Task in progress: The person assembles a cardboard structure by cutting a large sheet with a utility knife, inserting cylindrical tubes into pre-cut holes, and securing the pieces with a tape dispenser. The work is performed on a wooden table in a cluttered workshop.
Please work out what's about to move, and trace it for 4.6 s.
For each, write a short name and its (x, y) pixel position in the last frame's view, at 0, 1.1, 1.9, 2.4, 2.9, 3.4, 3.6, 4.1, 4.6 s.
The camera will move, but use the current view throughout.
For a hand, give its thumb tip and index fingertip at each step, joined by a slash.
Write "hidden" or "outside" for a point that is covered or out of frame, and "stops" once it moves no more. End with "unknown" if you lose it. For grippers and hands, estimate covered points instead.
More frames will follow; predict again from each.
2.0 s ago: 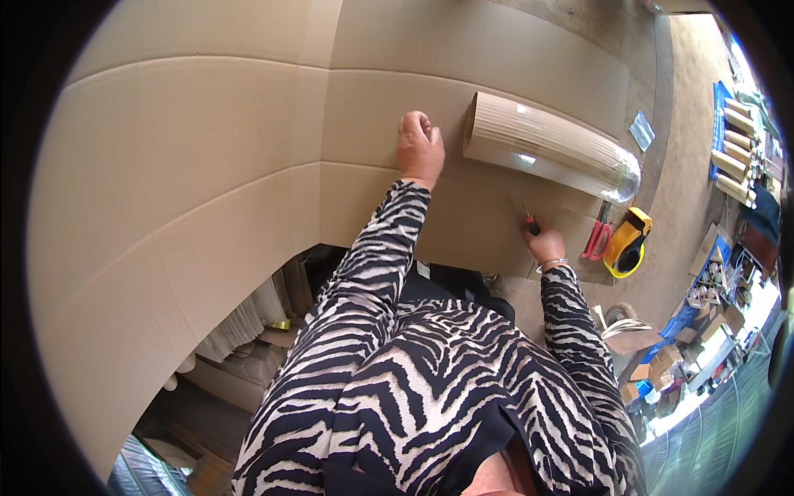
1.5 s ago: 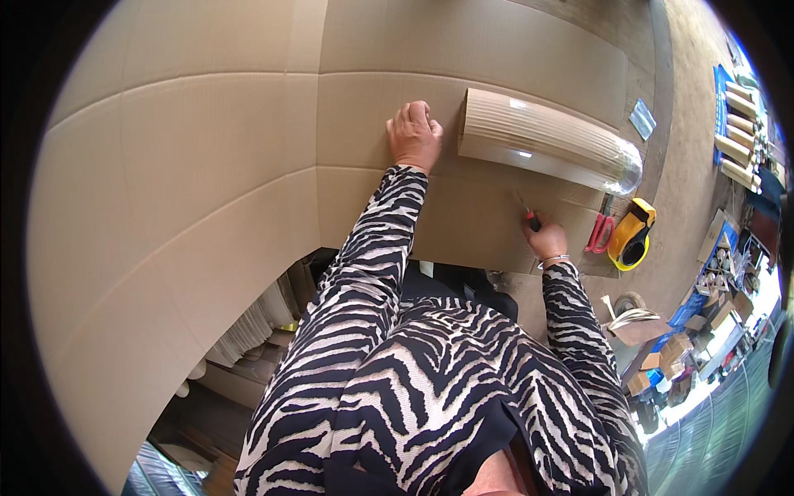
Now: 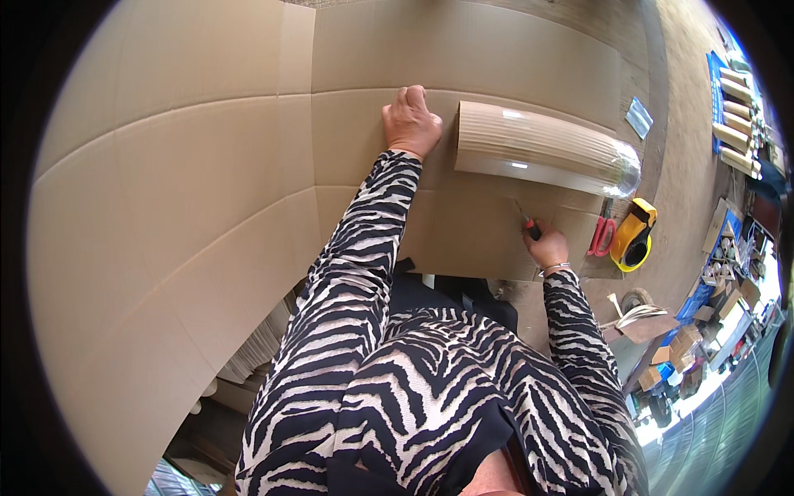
red and black utility knife: (531, 226) (527, 227) (528, 217) (524, 202) (510, 220) (449, 194) (447, 190) (447, 204) (449, 319)
left hand: (429, 113)/(422, 94) (417, 129)/(414, 122) (426, 175)/(426, 162) (422, 234)/(418, 221) (376, 217)/(371, 207) (383, 210)/(365, 182) stops
right hand: (523, 229)/(532, 227) (520, 232)/(529, 227) (522, 224)/(532, 218) (521, 214)/(530, 208) (507, 231)/(512, 224) (443, 204)/(453, 189) (442, 200)/(452, 191) (440, 212)/(448, 207) (445, 327)/(451, 319)

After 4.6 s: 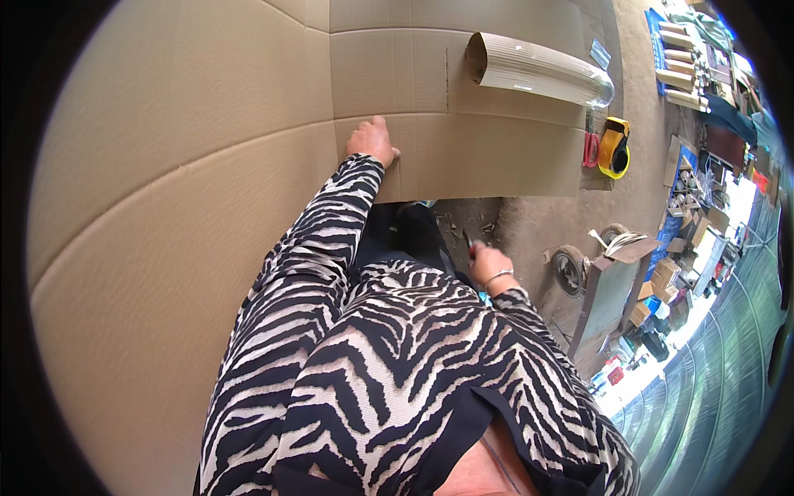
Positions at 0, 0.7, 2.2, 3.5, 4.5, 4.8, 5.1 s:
red and black utility knife: (473, 250) (489, 34) outside (469, 2) outside (465, 5) (466, 17)
left hand: (396, 153)/(375, 128) (380, 109)/(357, 87) (372, 137)/(355, 116) (363, 116)/(360, 115) (366, 110)/(364, 111) stops
right hand: (472, 258)/(474, 251) (509, 36)/(489, 27) outside/(443, 4) outside outside outside (460, 9)/(454, 1)

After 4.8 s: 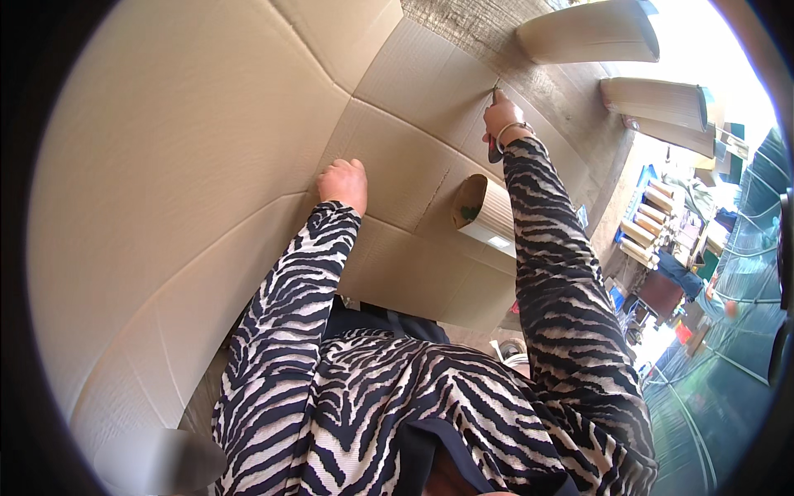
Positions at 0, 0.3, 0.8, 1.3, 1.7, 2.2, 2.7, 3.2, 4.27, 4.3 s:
red and black utility knife: (495, 124) (489, 136) (490, 148) (475, 163) (463, 189) (443, 221) (441, 239) (436, 238) (371, 353) (372, 357)
left hand: (348, 178)/(348, 174) (352, 178)/(350, 176) (359, 172)/(356, 169) (364, 171)/(359, 164) (369, 170)/(364, 164) (373, 169)/(369, 160) (370, 209)/(363, 177) (352, 229)/(347, 195) stops
right hand: (495, 112)/(494, 96) (489, 127)/(488, 113) (482, 136)/(483, 132) (469, 156)/(473, 148) (462, 178)/(469, 157) (443, 212)/(454, 188) (444, 225)/(449, 203) (439, 226)/(446, 202) (377, 342)/(379, 321) (379, 348)/(382, 327)

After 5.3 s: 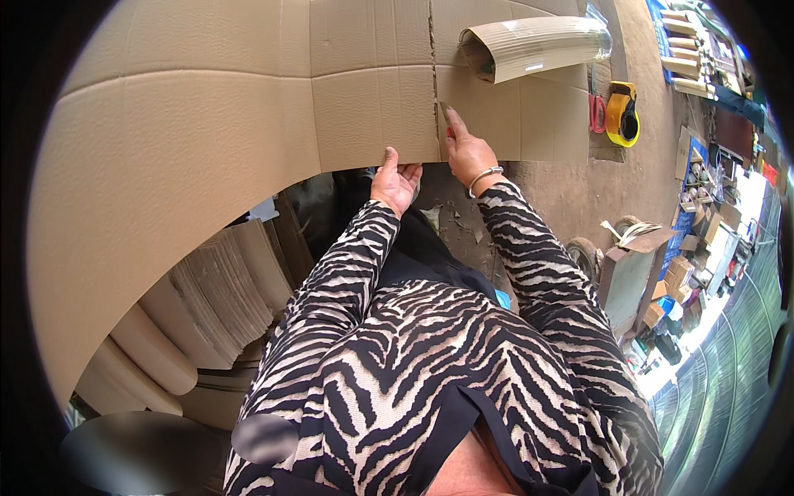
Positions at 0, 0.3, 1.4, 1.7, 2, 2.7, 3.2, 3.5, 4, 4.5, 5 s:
red and black utility knife: (449, 128) (448, 125) (459, 113) (465, 117) (465, 118) (441, 21) (443, 25) (448, 47) (464, 106) outside outside
large creased cardboard sheet: (261, 40) (257, 42) (245, 29) (243, 28) (240, 23) (244, 31) (242, 34) (242, 34) (237, 28) (240, 28) (243, 34)
left hand: (387, 145)/(400, 148) (388, 145)/(400, 149) (375, 139)/(380, 146) (377, 142)/(381, 149) (376, 147)/(380, 149) (317, 150)/(333, 147) (321, 152)/(335, 150) (321, 151)/(336, 151) (327, 144)/(343, 145) (326, 151)/(343, 150) (321, 160)/(338, 158)
right hand: (448, 138)/(450, 109) (447, 132)/(448, 106) (455, 127)/(462, 97) (459, 128)/(467, 100) (460, 130)/(468, 102) (436, 24)/(442, 4) (440, 16)/(438, 9) (442, 38)/(435, 23) (448, 96)/(440, 80) outside outside

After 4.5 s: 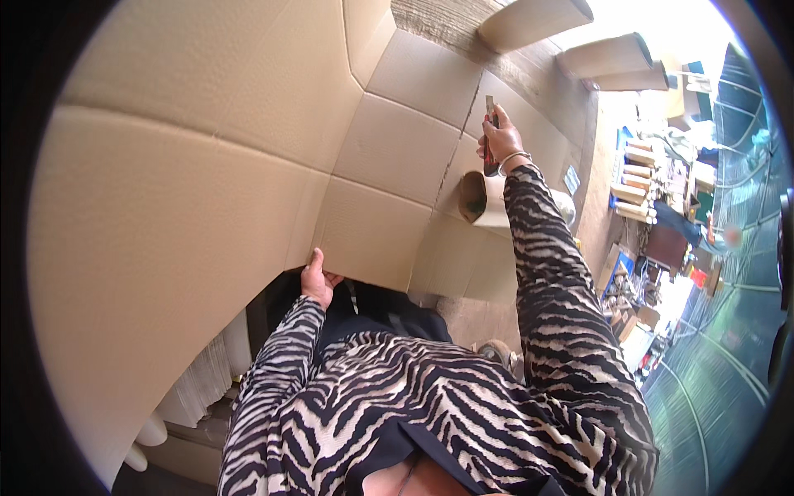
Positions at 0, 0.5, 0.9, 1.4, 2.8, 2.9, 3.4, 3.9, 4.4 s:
red and black utility knife: (490, 136) (483, 100) (487, 105) (476, 141) (474, 200) (478, 203) (475, 204) (470, 199) hidden
large creased cardboard sheet: (295, 105) (298, 112) (299, 114) (283, 113) (353, 109) (354, 111) (297, 110) (305, 76) (305, 76)
left hand: (315, 247)/(329, 250) (310, 256)/(323, 255) (311, 255)/(321, 254) (316, 250)/(328, 250) (341, 208)/(348, 219) (329, 207)/(340, 220) (310, 228)/(293, 235) (400, 367)/(397, 367) (402, 346)/(401, 341)
right hand: (482, 124)/(492, 107) (478, 84)/(485, 72) (474, 93)/(473, 90) (465, 131)/(464, 130) (470, 207)/(474, 203) (466, 209)/(474, 204) (464, 201)/(463, 187) (477, 216)/(471, 206) (456, 204)/(448, 196)

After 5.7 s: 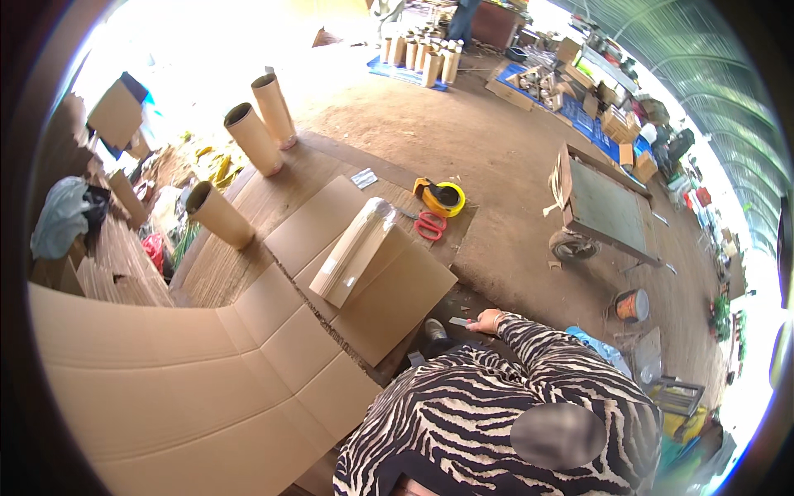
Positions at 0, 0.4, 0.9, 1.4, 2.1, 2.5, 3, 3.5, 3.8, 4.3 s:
red and black utility knife: (473, 324) (485, 300) (505, 278) (527, 261) (509, 244) (502, 233) (501, 229) (494, 226) (483, 222) (477, 225)
yellow tape dispenser: (440, 197) (440, 197) (440, 197) (440, 197) (435, 198) (431, 197) (414, 188) stops
left hand: (349, 405)/(353, 407) (355, 406)/(359, 409) (383, 374)/(384, 374) (393, 308)/(393, 311) (445, 221)/(438, 201) (443, 221)/(437, 214) (431, 215)/(431, 209) (412, 278)/(396, 275) stops
right hand: (467, 329)/(481, 329) (479, 298)/(484, 309) (501, 271)/(500, 277) (525, 254)/(521, 259) (505, 243)/(501, 244) (500, 226)/(492, 232) (500, 219)/(492, 230) (494, 231)/(492, 227) (487, 232)/(481, 217) (481, 233)/(476, 219)

